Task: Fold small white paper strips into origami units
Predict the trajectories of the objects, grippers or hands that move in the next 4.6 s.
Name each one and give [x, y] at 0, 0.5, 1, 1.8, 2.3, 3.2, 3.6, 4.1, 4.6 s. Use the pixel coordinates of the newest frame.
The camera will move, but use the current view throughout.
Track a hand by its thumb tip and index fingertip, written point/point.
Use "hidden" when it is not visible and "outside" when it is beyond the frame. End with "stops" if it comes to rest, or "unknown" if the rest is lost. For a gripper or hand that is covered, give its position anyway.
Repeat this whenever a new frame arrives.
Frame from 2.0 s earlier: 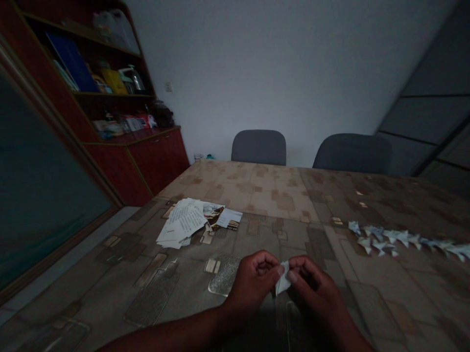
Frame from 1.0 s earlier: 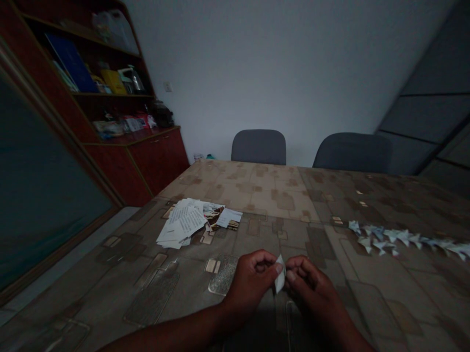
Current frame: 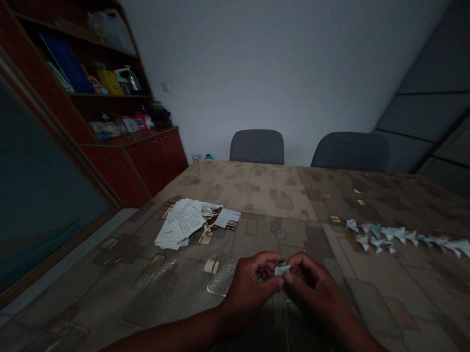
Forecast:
small folded white paper: [282, 269] [282, 270] [284, 272] [284, 275] [282, 279] [280, 266] [278, 265] [279, 260] [284, 281]
left hand: [285, 281]/[286, 265] [287, 284]/[285, 263] [288, 282]/[282, 265] [287, 274]/[283, 275] [289, 272]/[282, 280] [282, 265]/[277, 268] [279, 259]/[273, 263] [275, 251]/[273, 258] [282, 268]/[279, 275]
right hand: [285, 273]/[287, 279] [289, 272]/[290, 281] [296, 263]/[295, 278] [285, 270]/[292, 276] stops

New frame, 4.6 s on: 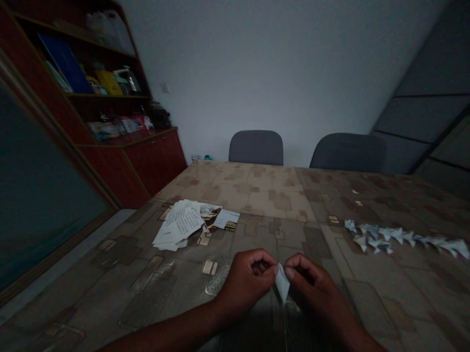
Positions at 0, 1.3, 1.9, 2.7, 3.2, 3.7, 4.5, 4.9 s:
left hand: [280, 269]/[277, 276] [285, 283]/[279, 279] [284, 278]/[279, 282] [279, 275]/[276, 280] [275, 284]/[276, 276] [276, 291]/[269, 293] [271, 298]/[275, 297] [276, 299]/[279, 293]
right hand: [284, 268]/[288, 281] [286, 268]/[285, 274] [289, 264]/[291, 273] [290, 261]/[295, 277] [284, 272]/[288, 281] [286, 275]/[284, 277] [290, 271]/[286, 270] [290, 276]/[286, 273]

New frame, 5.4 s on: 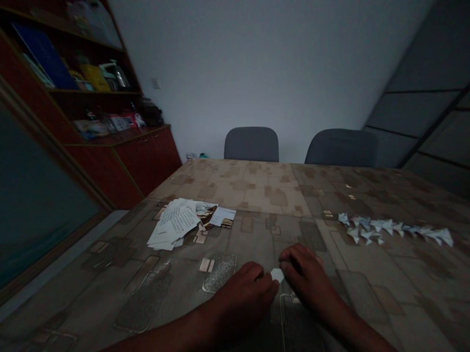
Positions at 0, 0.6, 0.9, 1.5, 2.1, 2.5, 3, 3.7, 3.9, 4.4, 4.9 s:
left hand: [272, 292]/[274, 290] [264, 299]/[273, 296] [262, 298]/[273, 292] [262, 297]/[271, 292] [258, 288]/[267, 285] [256, 281]/[261, 275] [273, 282]/[271, 277] [271, 276]/[271, 280] [269, 274]/[270, 278] stops
right hand: [286, 265]/[283, 266] [280, 269]/[280, 268] [282, 273]/[282, 268] [285, 267]/[284, 270] [282, 284]/[273, 276] [280, 277]/[276, 274] [282, 278]/[276, 276] [282, 275]/[281, 280] [281, 274]/[279, 278] [281, 272]/[281, 279] [283, 268]/[281, 274]

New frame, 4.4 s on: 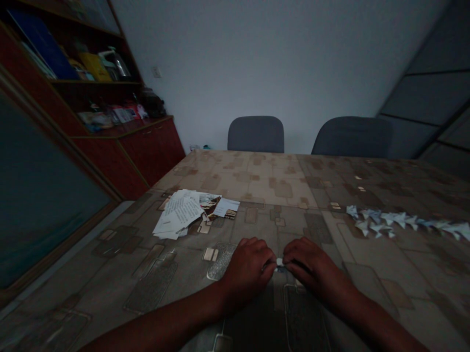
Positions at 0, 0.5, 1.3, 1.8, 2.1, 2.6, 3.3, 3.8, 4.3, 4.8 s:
small folded white paper: [280, 263] [279, 263] [281, 262] [280, 263] [277, 265] [280, 264] [276, 260] [279, 257] [281, 253] [281, 252]
left hand: [274, 265]/[274, 268] [273, 264]/[272, 266] [276, 271]/[276, 268] [269, 274]/[273, 269] [266, 276]/[268, 273] [265, 274]/[268, 272] [269, 274]/[273, 264] [277, 266]/[278, 257] [279, 249]/[274, 254] [275, 250]/[275, 242]
right hand: [285, 263]/[285, 270] [287, 259]/[285, 265] [293, 256]/[288, 259] [290, 256]/[289, 258] [286, 257]/[285, 256] [292, 255]/[289, 260] [285, 262]/[282, 266] [287, 258]/[285, 265] [288, 256]/[285, 258] [288, 253]/[288, 262]

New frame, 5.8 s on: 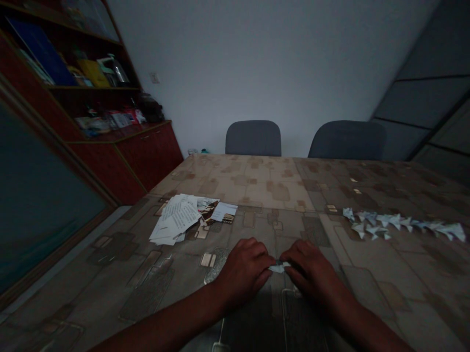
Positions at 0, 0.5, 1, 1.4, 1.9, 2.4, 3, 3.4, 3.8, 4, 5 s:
left hand: [273, 271]/[273, 268] [277, 275]/[274, 270] [276, 271]/[274, 270] [275, 269]/[275, 271] [271, 265]/[271, 267] [276, 270]/[273, 270] [271, 272]/[276, 267] [264, 275]/[270, 271] [260, 275]/[270, 272] [258, 275]/[272, 271] [276, 254]/[268, 264]
right hand: [288, 265]/[281, 267] [285, 269]/[280, 270] [284, 266]/[280, 270] [284, 265]/[281, 271] [285, 260]/[283, 265] [290, 258]/[288, 261] [294, 256]/[288, 255] [289, 258]/[285, 258] [282, 262]/[280, 260] [284, 260]/[282, 263] [280, 264]/[287, 277]

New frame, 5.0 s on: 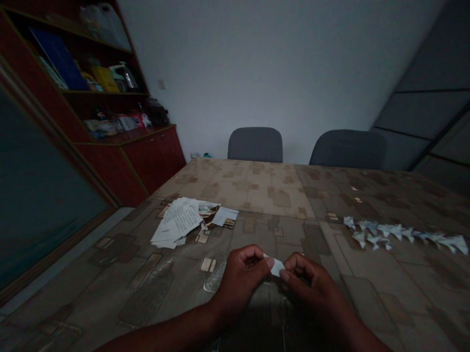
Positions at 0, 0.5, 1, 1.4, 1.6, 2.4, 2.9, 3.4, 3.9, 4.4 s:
left hand: [276, 261]/[268, 271] [271, 252]/[270, 269] [271, 253]/[265, 251] [273, 252]/[272, 259] [276, 256]/[274, 264] [274, 262]/[275, 259] [278, 259]/[271, 254] [278, 262]/[271, 257] [279, 268]/[279, 266] [278, 262]/[275, 267]
right hand: [281, 271]/[287, 285] [282, 268]/[289, 282] [290, 262]/[284, 262] [294, 267]/[288, 270] [292, 271]/[285, 275] [284, 267]/[289, 284] [287, 267]/[286, 271] [285, 276]/[280, 282] [290, 271]/[286, 276] [288, 268]/[284, 274]

